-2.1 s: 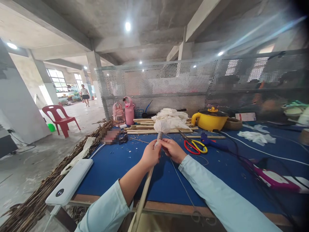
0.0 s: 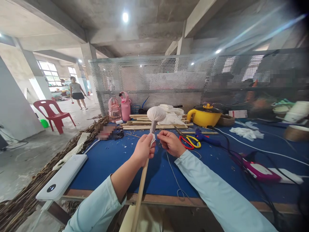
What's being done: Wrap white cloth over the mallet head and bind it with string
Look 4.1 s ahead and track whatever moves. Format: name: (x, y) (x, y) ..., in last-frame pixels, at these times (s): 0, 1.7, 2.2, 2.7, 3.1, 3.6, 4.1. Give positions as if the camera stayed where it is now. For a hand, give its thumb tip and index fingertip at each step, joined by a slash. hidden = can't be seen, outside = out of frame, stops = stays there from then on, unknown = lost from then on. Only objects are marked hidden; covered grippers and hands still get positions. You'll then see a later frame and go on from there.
wooden mallet with white cloth head: (146, 165) (132, 158) stops
thin grey string: (174, 176) (163, 155) (178, 166) (170, 151) (163, 138) (172, 138) (163, 149)
left hand: (154, 133)/(152, 139) (137, 136)/(137, 139) stops
right hand: (157, 135)/(161, 138) (153, 123)/(159, 130) (151, 118)/(153, 117) unknown

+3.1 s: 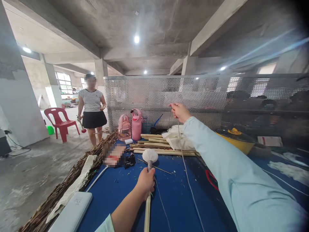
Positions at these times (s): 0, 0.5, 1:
thin grey string: (187, 175) (210, 188) (216, 226)
right hand: (171, 104)/(169, 107) (197, 69)/(192, 74) (216, 154)/(209, 153)

